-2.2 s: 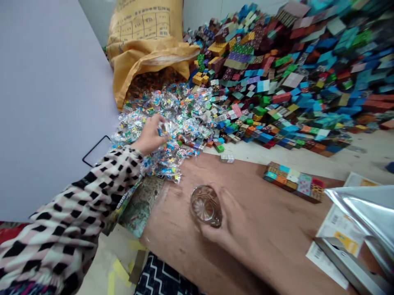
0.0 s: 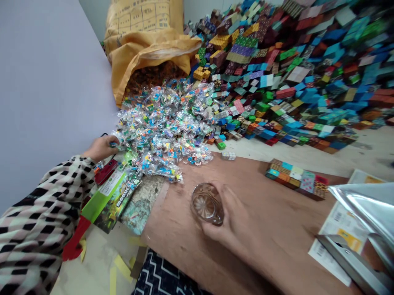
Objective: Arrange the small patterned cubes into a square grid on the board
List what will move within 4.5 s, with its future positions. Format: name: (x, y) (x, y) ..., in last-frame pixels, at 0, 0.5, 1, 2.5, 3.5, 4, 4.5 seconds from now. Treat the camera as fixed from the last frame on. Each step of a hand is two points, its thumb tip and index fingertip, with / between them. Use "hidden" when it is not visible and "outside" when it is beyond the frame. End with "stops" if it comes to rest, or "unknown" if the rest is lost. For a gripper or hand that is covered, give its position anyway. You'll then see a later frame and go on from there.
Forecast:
clear drinking glass: (207, 205) (207, 203) (157, 191) (44, 220) (63, 192) (87, 177) (87, 175)
left hand: (121, 151)/(120, 148) (135, 142)/(135, 130) unknown
right hand: (207, 214)/(205, 188) (205, 212)/(206, 191) (155, 202)/(153, 171) (93, 188)/(101, 174) (102, 173)/(104, 175) unknown

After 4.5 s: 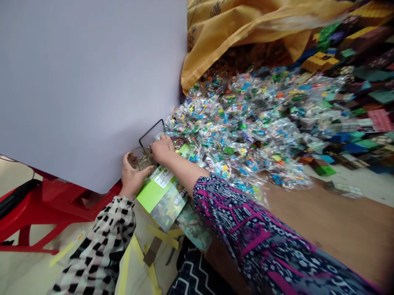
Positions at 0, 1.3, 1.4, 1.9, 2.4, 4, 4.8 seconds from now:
clear drinking glass: (140, 159) (144, 156) (144, 156) (144, 160) (142, 158) (158, 149) (165, 150)
single cube with pale pink top: hidden (157, 130) (164, 129) (316, 191) (366, 278) (383, 293) (352, 269)
yellow-brown cube: hidden (152, 134) (159, 133) (304, 194) (355, 282) outside outside
left hand: (153, 166)/(131, 153) (155, 164)/(134, 150) (155, 166)/(132, 149) (134, 177)/(125, 166) (152, 162)/(130, 148) (165, 164)/(146, 139) outside/(357, 253)

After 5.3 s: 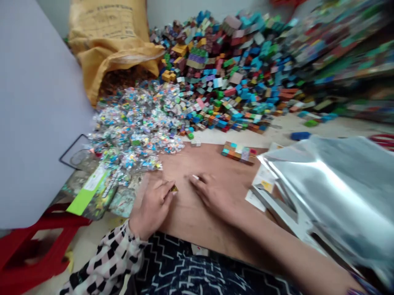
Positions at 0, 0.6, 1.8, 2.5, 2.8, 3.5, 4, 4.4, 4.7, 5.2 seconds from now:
rectangular slab of patterned cubes: (239, 153) (239, 153) (231, 151) (198, 194) (205, 195) (199, 193) (204, 198) stops
single cube with pale pink top: (195, 179) (195, 179) (190, 185) (176, 182) (175, 181) (176, 183) (183, 178) (188, 163) (190, 165) (191, 166)
yellow-brown cube: (174, 190) hidden (81, 173) (81, 173) (81, 173) (81, 173) (81, 173) (81, 173) (81, 173) hidden
pair of white-grey cubes: (196, 143) (196, 143) (196, 143) (196, 143) (196, 143) (196, 143) (196, 143) (195, 162) (197, 166) (198, 167)
left hand: (170, 190)/(176, 182) (65, 181)/(64, 175) (192, 185)/(194, 184) (179, 183)/(181, 176) (179, 183)/(180, 174) (178, 183)/(182, 177) (183, 177)/(188, 176) (189, 167)/(193, 164) (191, 167)/(196, 165) (193, 167)/(197, 164)
right hand: (197, 186)/(187, 177) (197, 187)/(189, 178) (230, 160)/(227, 141) (205, 203)/(192, 180) (254, 202)/(241, 185) (209, 204)/(201, 182) (199, 150)/(197, 142) (197, 161)/(193, 161) (201, 162)/(191, 157) (189, 133)/(187, 128)

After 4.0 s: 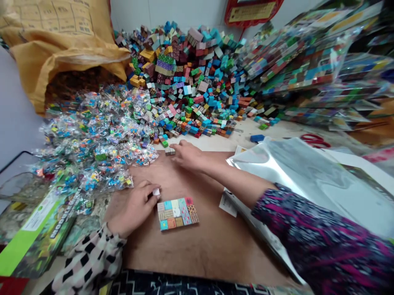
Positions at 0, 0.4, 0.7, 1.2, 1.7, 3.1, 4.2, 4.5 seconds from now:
single cube with pale pink top: (156, 193) (163, 175) (165, 177) (166, 177) (165, 179) stops
pair of white-grey cubes: (170, 152) (170, 171) (172, 176) (173, 177) (174, 178) stops
left hand: (157, 192)/(162, 189) (164, 178)/(167, 175) (165, 179)/(171, 176) (168, 179)/(171, 174) (169, 180)/(173, 174) (168, 183)/(166, 165) (170, 183)/(173, 171) (172, 183)/(174, 171)
right hand: (173, 159)/(170, 151) (171, 172)/(167, 172) (175, 172)/(165, 167) (163, 141)/(161, 136) (161, 140)/(162, 136) (173, 171)/(165, 166) (182, 130)/(186, 123) (181, 126)/(184, 122)

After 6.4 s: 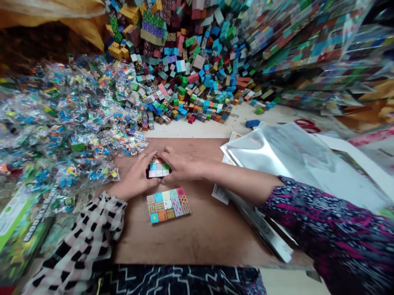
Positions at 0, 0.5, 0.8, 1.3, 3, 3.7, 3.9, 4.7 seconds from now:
rectangular slab of patterned cubes: (168, 205) (173, 204) (164, 205) (161, 211) hidden hidden hidden hidden
single cube with pale pink top: (152, 174) (187, 184) (187, 205) (179, 218) hidden hidden hidden hidden
pair of white-grey cubes: (162, 173) (194, 181) (195, 202) (187, 218) hidden hidden hidden hidden
row of blue, grey and green cubes: (159, 166) (191, 176) (191, 195) (181, 209) hidden hidden hidden hidden
row of brown and orange cubes: (157, 161) (188, 169) (188, 188) hidden hidden hidden hidden hidden
bunch of colorful patterned cubes: hidden hidden hidden hidden (174, 79) (181, 81) (181, 91) (184, 139)
left hand: (156, 178)/(159, 152) (167, 222)/(169, 192) (157, 215)/(164, 192) (157, 220)/(160, 196) unknown
right hand: (163, 180)/(156, 161) (197, 185)/(188, 175) (198, 209)/(187, 191) (178, 225)/(174, 198) (199, 50)/(205, 54) unknown

